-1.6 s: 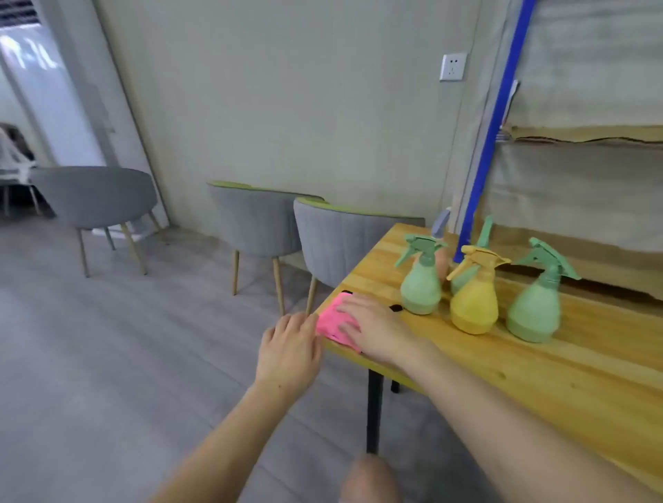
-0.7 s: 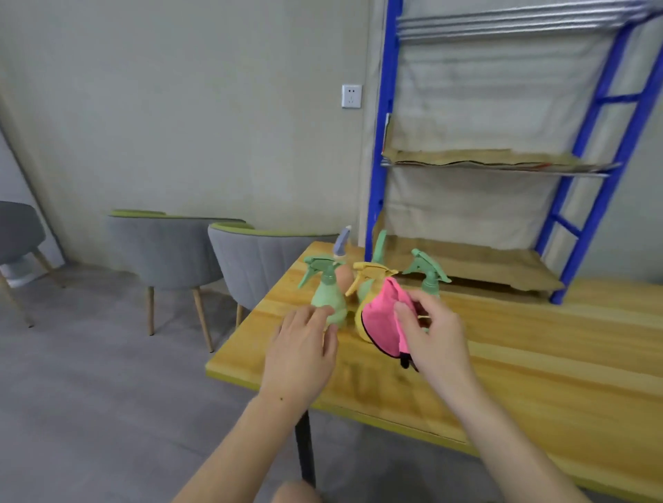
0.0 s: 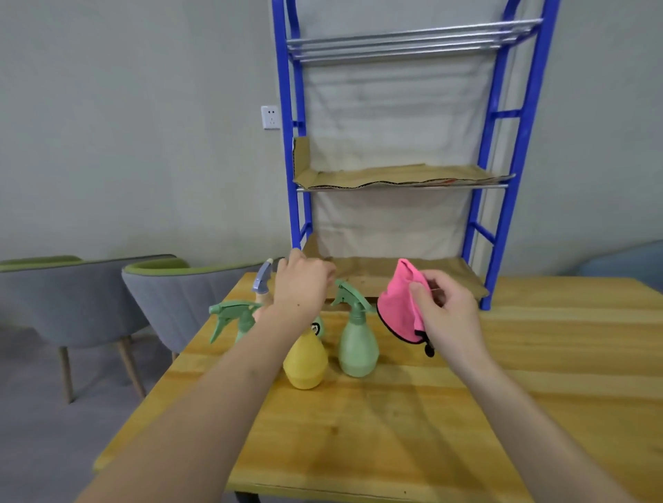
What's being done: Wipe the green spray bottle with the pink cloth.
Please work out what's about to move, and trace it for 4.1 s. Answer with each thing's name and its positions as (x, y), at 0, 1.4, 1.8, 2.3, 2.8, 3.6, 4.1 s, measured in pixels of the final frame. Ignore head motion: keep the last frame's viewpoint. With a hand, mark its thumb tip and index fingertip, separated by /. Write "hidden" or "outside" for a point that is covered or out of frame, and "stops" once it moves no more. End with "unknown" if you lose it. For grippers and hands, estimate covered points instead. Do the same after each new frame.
pink cloth with black trim: (400, 305) (449, 315) (433, 317) (451, 337) (463, 349) (472, 342) (431, 307)
green spray bottle: (357, 335) (421, 364) stops
left hand: (322, 275)/(328, 280) (398, 313)/(399, 311) (394, 308)/(400, 310) (391, 310)/(397, 311) (393, 310)/(399, 311) stops
right hand: (416, 283)/(407, 277) (445, 297)/(431, 284) (418, 310)/(404, 302) (437, 325)/(423, 315) (440, 328)/(430, 319) (450, 315)/(440, 295) (436, 289)/(426, 284)

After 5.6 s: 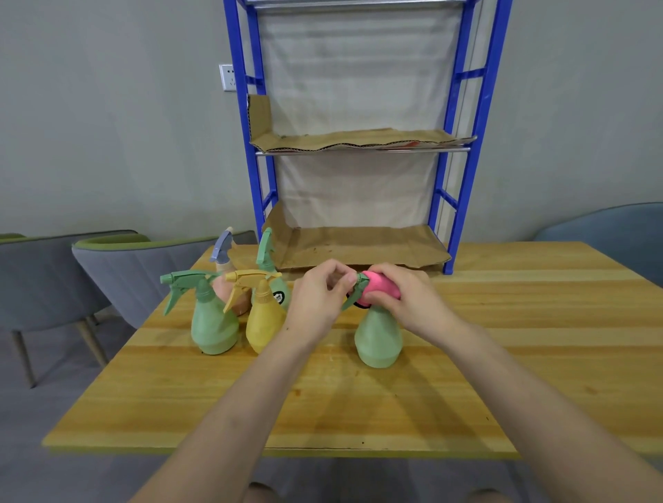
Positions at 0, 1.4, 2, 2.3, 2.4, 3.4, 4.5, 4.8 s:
pink cloth with black trim: (379, 287) (381, 288) (385, 290) (393, 290) (389, 289) (396, 296) (416, 314) (410, 307)
left hand: (352, 273)/(355, 278) (353, 272)/(350, 282) (353, 272)/(349, 283) (354, 272)/(349, 282) (355, 273)/(349, 282) (353, 268)/(352, 276) (381, 276)/(378, 272) (385, 284)/(389, 281)
right hand: (365, 293)/(365, 279) (367, 297)/(368, 277) (369, 298)/(376, 280) (380, 304)/(374, 285) (375, 304)/(377, 284) (380, 308)/(374, 290) (412, 294)/(406, 282) (402, 285)/(400, 268)

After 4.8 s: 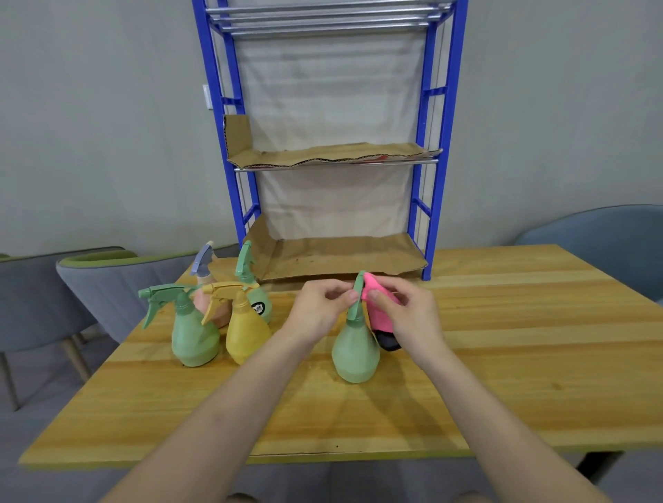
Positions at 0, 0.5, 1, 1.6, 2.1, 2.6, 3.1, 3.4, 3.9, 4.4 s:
pink cloth with black trim: (380, 312) (364, 317) (357, 321) (363, 297) (353, 310) (358, 333) (363, 340) (357, 336) (367, 343) (360, 339)
left hand: (356, 290)/(360, 288) (342, 289)/(357, 288) (341, 291)/(357, 289) (343, 289)/(357, 289) (344, 289)/(357, 288) (343, 289)/(356, 292) (346, 286)/(358, 290) (343, 286)/(356, 288) (346, 285)/(352, 286) (348, 292)/(347, 302)
right hand: (372, 291)/(369, 274) (362, 309)/(361, 294) (351, 315)/(350, 303) (368, 293)/(364, 284) (354, 317)/(351, 307) (347, 314)/(351, 313) (354, 313)/(351, 312) (347, 317)/(347, 316) (357, 321)/(356, 306) (356, 315)/(354, 311)

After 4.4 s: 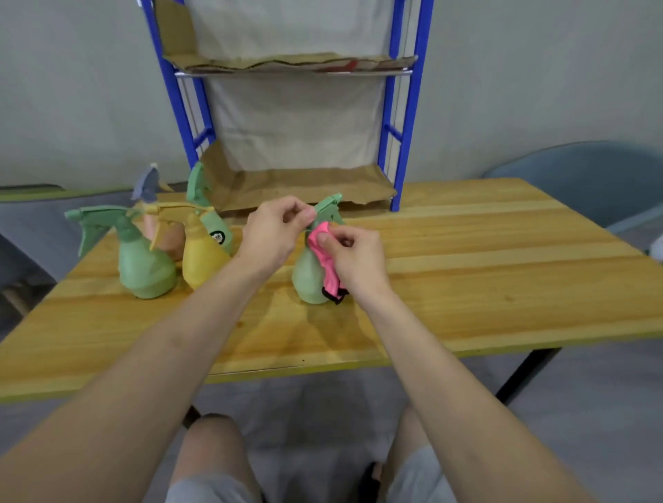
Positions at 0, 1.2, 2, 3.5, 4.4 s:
pink cloth with black trim: (325, 260) (373, 222) (339, 244) (342, 258) (350, 253)
right hand: (321, 235)/(319, 232) (389, 193)/(382, 194) (345, 232)/(339, 223) (342, 234)/(348, 224) (343, 230)/(333, 223)

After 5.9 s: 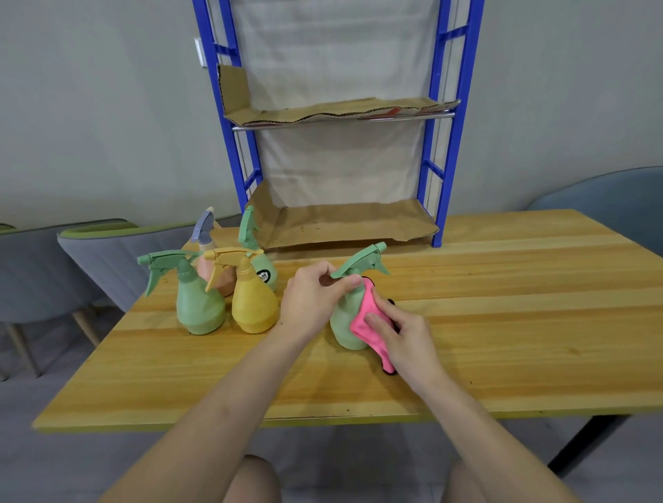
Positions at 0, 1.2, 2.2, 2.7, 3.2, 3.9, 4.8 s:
pink cloth with black trim: (370, 324) (366, 316) (376, 326) (382, 331) (381, 325) (372, 310) (375, 321)
left hand: (361, 274)/(345, 287) (355, 281)/(352, 279) (344, 287)/(337, 269) (348, 289)/(343, 269) (345, 291)/(341, 269) (347, 296)/(340, 272) (344, 301)/(339, 279)
right hand: (369, 314)/(370, 289) (366, 304)/(367, 281) (369, 312)/(366, 295) (374, 308)/(366, 301) (378, 304)/(365, 292) (369, 295)/(360, 279) (370, 304)/(364, 288)

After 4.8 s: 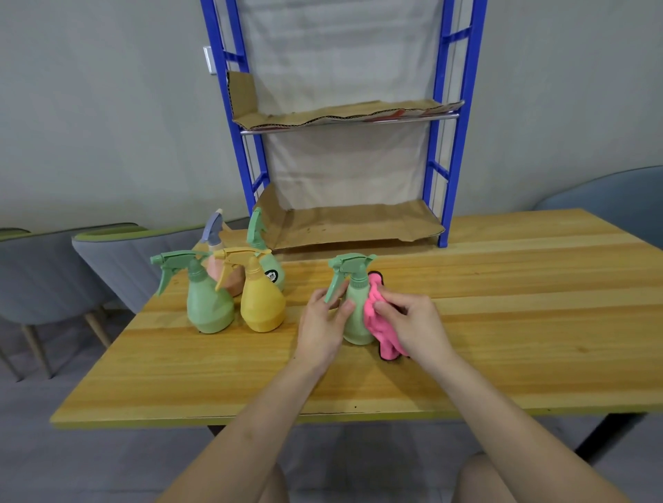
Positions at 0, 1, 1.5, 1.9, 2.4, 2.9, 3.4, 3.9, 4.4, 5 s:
pink cloth with black trim: (381, 319) (373, 315) (382, 320) (380, 319) (378, 320) (377, 316) (389, 330) (415, 310) (401, 282) (394, 300)
green spray bottle: (357, 305) (355, 302) (360, 303) (359, 304) (355, 303) (356, 302) (361, 303) (355, 266) (365, 245) (369, 246)
left hand: (350, 300)/(345, 279) (350, 293)/(348, 277) (361, 290)/(359, 286) (360, 288)/(361, 297) (354, 289)/(352, 286) (358, 289)/(352, 282) (359, 289)/(350, 279) (337, 245)/(342, 245) (342, 227)/(361, 226) (346, 214)/(366, 228)
right hand: (376, 303)/(370, 287) (371, 297)/(367, 278) (378, 301)/(374, 286) (373, 301)/(370, 284) (372, 302)/(368, 285) (373, 299)/(366, 278) (387, 316)/(376, 305) (424, 282)/(412, 285) (402, 271)/(407, 240) (398, 272)/(393, 252)

